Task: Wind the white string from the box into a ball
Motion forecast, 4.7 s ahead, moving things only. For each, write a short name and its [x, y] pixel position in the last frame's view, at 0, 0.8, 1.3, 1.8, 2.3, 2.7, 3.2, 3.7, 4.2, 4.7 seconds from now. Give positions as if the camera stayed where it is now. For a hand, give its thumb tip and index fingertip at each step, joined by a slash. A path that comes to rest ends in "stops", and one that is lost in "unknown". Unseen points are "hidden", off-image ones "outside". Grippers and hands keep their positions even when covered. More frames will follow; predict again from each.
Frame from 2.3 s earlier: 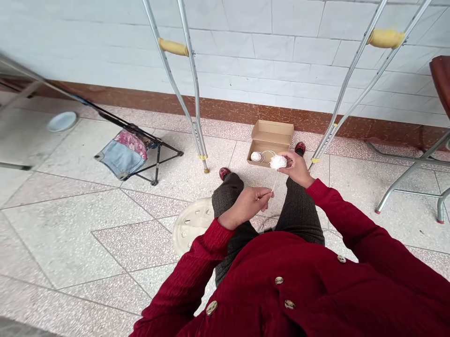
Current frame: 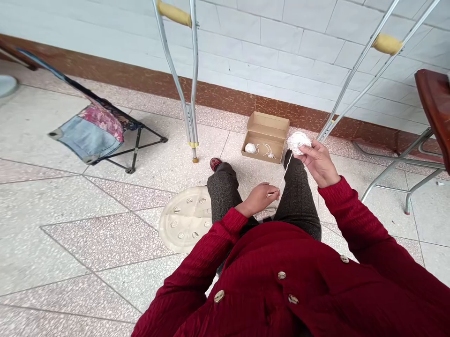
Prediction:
large ball of white string: [299, 143] [292, 156] [286, 157] [275, 179] [281, 165] [280, 174] [278, 188] [289, 168] [279, 191] [289, 183]
left hand: [278, 191]/[278, 199] [284, 178]/[284, 182] [279, 194]/[276, 205] [267, 167]/[271, 168] [274, 179]/[273, 188] [276, 185]/[270, 196] [268, 173]/[264, 182] [283, 196]/[279, 208] [270, 181]/[270, 188] [274, 181]/[276, 177]
right hand: [299, 147]/[303, 142] [291, 160]/[294, 151] [283, 166]/[287, 153] [278, 189]/[273, 174] [281, 173]/[285, 161] [278, 180]/[280, 169] [282, 195]/[278, 180] [288, 172]/[291, 160] [284, 200]/[274, 174] [294, 190]/[283, 172]

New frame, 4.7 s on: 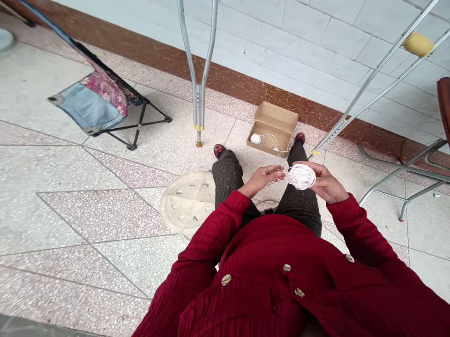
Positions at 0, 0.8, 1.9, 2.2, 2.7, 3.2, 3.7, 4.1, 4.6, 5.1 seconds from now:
large ball of white string: [302, 176] [336, 158] [361, 128] [371, 124] [358, 128] [316, 141] [285, 176] [297, 174] [291, 169] [301, 183]
left hand: [284, 174]/[284, 170] [254, 158]/[255, 160] [288, 180]/[291, 182] [270, 171]/[269, 180] [266, 170]/[269, 168] [299, 172]/[295, 186] [283, 170]/[281, 177] [281, 178]/[279, 188] [283, 186]/[275, 195] [283, 178]/[280, 186]
right hand: [307, 184]/[296, 164] [340, 163]/[333, 150] [364, 132]/[352, 121] [373, 131]/[373, 117] [360, 135]/[359, 117] [316, 149]/[315, 132] [286, 183]/[281, 170] [302, 179]/[296, 164] [291, 177]/[289, 167] [307, 188]/[291, 166]

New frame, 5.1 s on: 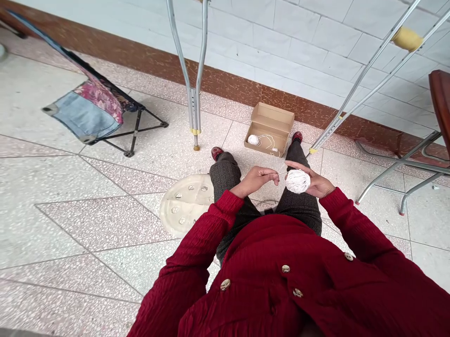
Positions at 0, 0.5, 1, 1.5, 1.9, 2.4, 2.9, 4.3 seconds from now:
large ball of white string: [297, 181] [307, 161] [323, 157] [334, 152] [379, 129] [324, 141] [309, 141] [288, 175]
left hand: [280, 177]/[278, 185] [266, 166]/[269, 172] [256, 163]/[260, 167] [259, 162]/[260, 171] [242, 161]/[245, 165] [263, 147]/[266, 136] [291, 177]/[289, 187] [282, 187]/[273, 200]
right hand: [303, 185]/[287, 165] [312, 165]/[301, 154] [331, 161]/[323, 146] [340, 155]/[331, 140] [382, 136]/[380, 122] [330, 149]/[325, 130] [308, 146]/[310, 136] [289, 182]/[286, 169]

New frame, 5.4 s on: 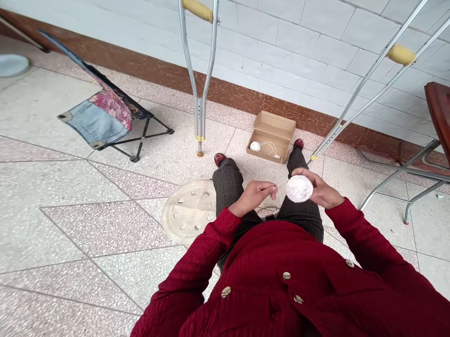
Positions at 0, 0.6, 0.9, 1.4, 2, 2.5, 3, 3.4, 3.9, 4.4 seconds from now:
large ball of white string: [299, 188] [286, 179] [287, 199] [301, 166] [288, 196] [303, 157] [294, 175] [349, 26] [319, 79] [294, 150]
left hand: [280, 189]/[276, 201] [281, 195]/[273, 209] [278, 187]/[273, 198] [285, 199]/[277, 212] [281, 186]/[275, 197] [289, 194]/[282, 205] [288, 160]/[283, 168] outside/[317, 49] [302, 125]/[296, 137] [287, 136]/[282, 145]
right hand: [303, 197]/[293, 175] [286, 186]/[285, 173] [294, 207]/[283, 191] [301, 174]/[303, 160] [295, 205]/[285, 184] [298, 164]/[304, 153] [299, 178]/[288, 166] [357, 36]/[333, 37] [311, 85]/[325, 69] [302, 150]/[291, 140]

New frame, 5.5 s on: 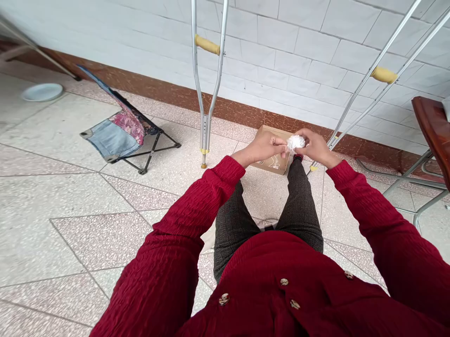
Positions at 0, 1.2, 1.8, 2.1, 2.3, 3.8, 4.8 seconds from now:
large ball of white string: [295, 143] [309, 142] [291, 162] [296, 148] [305, 132] [302, 156] [286, 170]
left hand: [287, 149]/[285, 158] [289, 139]/[285, 149] [283, 149]/[279, 156] [287, 144]/[284, 153] [291, 153]/[287, 163] [288, 151]/[285, 159] [281, 160]/[279, 168]
right hand: [294, 148]/[295, 136] [313, 145]/[305, 131] [294, 165]/[292, 153] [302, 155]/[297, 138] [309, 137]/[306, 121] [307, 161]/[296, 150] [290, 177]/[287, 163]

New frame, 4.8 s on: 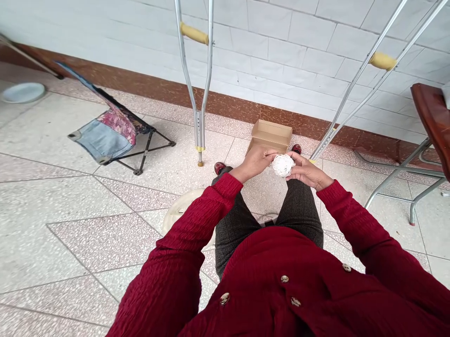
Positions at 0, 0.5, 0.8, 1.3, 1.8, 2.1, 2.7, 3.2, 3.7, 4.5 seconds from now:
large ball of white string: [283, 165] [296, 146] [303, 130] [283, 170] [299, 131] [285, 180] [295, 130] [289, 154] [286, 159] [282, 167]
left hand: [277, 155]/[275, 164] [280, 165]/[278, 175] [281, 167]/[281, 171] [274, 159]/[270, 166] [285, 171]/[278, 180] [275, 167]/[276, 170] [283, 171]/[275, 182] [277, 149]/[274, 160] [277, 155]/[271, 165] [277, 153]/[273, 161]
right hand: [287, 172]/[284, 158] [299, 155]/[296, 136] [299, 135]/[306, 120] [285, 178]/[279, 163] [293, 141]/[301, 123] [290, 181]/[280, 169] [292, 140]/[296, 124] [295, 160]/[286, 142] [288, 165]/[286, 150] [286, 176]/[283, 161]

